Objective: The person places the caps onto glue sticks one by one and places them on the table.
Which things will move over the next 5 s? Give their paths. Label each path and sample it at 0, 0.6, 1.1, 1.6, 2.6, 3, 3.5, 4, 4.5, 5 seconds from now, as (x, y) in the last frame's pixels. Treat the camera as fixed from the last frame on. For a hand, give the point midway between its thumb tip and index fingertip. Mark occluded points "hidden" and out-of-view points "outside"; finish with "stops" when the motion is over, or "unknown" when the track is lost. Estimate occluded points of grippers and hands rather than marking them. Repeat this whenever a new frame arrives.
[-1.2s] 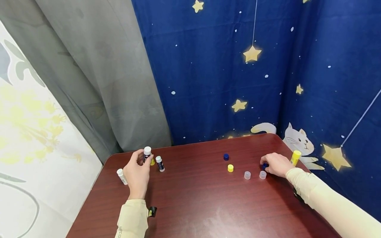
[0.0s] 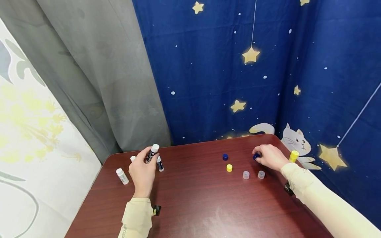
dark blue glue stick: (153, 152) (156, 152) (158, 152) (161, 151) (166, 151) (169, 152) (173, 152) (175, 153) (178, 154) (180, 154)
blue cap: (257, 156) (247, 151) (239, 148) (234, 146) (219, 141) (215, 140) (208, 140) (202, 142) (197, 143) (194, 144)
left hand: (151, 150) (154, 150) (156, 150) (160, 148) (165, 149) (168, 150) (171, 151) (174, 152) (176, 153) (179, 153)
right hand: (252, 157) (243, 152) (234, 150) (229, 147) (214, 142) (209, 141) (203, 141) (197, 142) (192, 144) (188, 145)

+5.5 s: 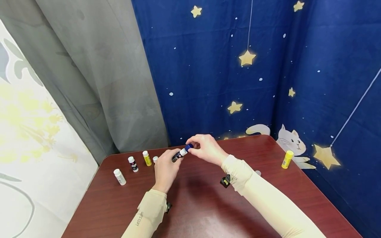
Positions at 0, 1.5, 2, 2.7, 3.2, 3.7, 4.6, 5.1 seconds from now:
dark blue glue stick: (179, 155) (180, 155) (180, 156) (180, 156) (181, 158) (181, 159) (182, 157) (190, 152)
blue cap: (189, 147) (187, 150) (186, 151) (186, 152) (186, 154) (186, 155) (189, 149) (197, 145)
left hand: (178, 154) (180, 153) (180, 154) (180, 155) (180, 156) (180, 158) (179, 156) (165, 152)
right hand: (184, 148) (182, 151) (182, 151) (181, 153) (181, 155) (180, 157) (185, 151) (193, 146)

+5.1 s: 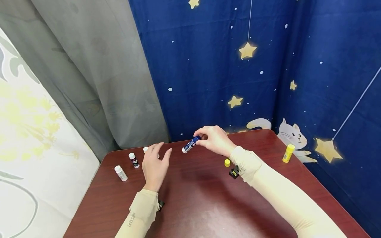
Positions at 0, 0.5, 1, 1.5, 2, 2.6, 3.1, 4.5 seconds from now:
dark blue glue stick: (189, 146) (200, 142) (208, 140) (223, 137) (238, 139) (253, 141) (261, 144) (276, 153)
blue cap: (196, 139) (206, 136) (216, 134) (232, 131) (246, 132) (260, 133) (267, 138) (279, 146)
navy and white glue stick: (156, 155) (156, 155) (156, 155) (156, 155) (156, 155) (156, 155) (156, 158) (158, 147)
left hand: (164, 147) (157, 149) (153, 150) (153, 151) (154, 152) (155, 156) (155, 159) (157, 147)
right hand: (192, 140) (202, 137) (212, 135) (227, 132) (241, 133) (255, 136) (262, 139) (274, 147)

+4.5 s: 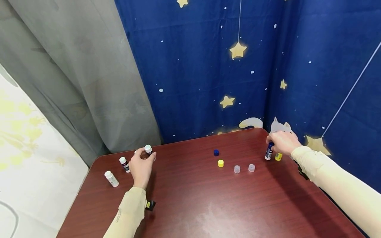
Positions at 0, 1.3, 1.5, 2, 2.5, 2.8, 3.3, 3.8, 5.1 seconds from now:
navy and white glue stick: (149, 151) (153, 149) (154, 149) (155, 148) (157, 146) (158, 146) (156, 148) (157, 147) (162, 146)
clear plastic cap: (252, 168) (252, 168) (252, 168) (252, 168) (251, 167) (251, 168) (248, 162) (239, 151) (214, 140)
left hand: (148, 151) (152, 148) (153, 148) (154, 147) (156, 146) (158, 145) (156, 147) (156, 147) (160, 144)
right hand: (267, 147) (258, 146) (251, 149) (245, 164) (244, 169) (245, 170) (243, 165) (234, 153) (208, 142)

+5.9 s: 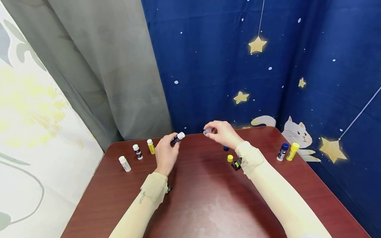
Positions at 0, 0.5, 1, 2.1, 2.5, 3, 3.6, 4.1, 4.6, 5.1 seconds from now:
navy and white glue stick: (177, 139) (180, 139) (183, 140) (185, 142) (185, 143) (187, 144) (188, 146) (187, 146) (187, 145) (192, 143)
clear plastic cap: (207, 132) (203, 132) (198, 134) (194, 137) (193, 139) (193, 140) (194, 143) (193, 143) (194, 141) (200, 137)
left hand: (175, 137) (178, 137) (180, 139) (182, 142) (184, 142) (185, 143) (187, 145) (186, 146) (185, 146) (179, 146)
right hand: (201, 133) (197, 132) (193, 135) (188, 138) (187, 140) (188, 141) (188, 143) (188, 143) (189, 141) (195, 137)

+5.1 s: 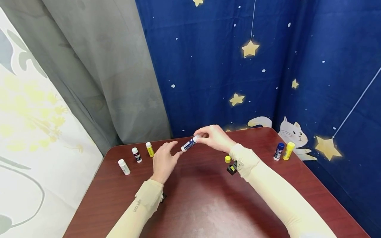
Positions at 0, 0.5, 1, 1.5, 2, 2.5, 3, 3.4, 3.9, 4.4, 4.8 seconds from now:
navy and white glue stick: (189, 144) (200, 142) (210, 140) (222, 141) (234, 143) (243, 144) (249, 146) (254, 147) (260, 151) (264, 153) (265, 154)
clear plastic cap: (197, 138) (207, 136) (217, 134) (229, 135) (240, 137) (249, 138) (254, 140) (259, 141) (263, 144) (267, 146) (267, 147)
left hand: (177, 147) (167, 148) (153, 148) (140, 152) (131, 152) (123, 153) (120, 154) (120, 157) (119, 160) (120, 163) (120, 163)
right hand: (192, 138) (202, 136) (212, 134) (223, 135) (235, 137) (244, 138) (249, 140) (253, 142) (258, 144) (262, 146) (263, 148)

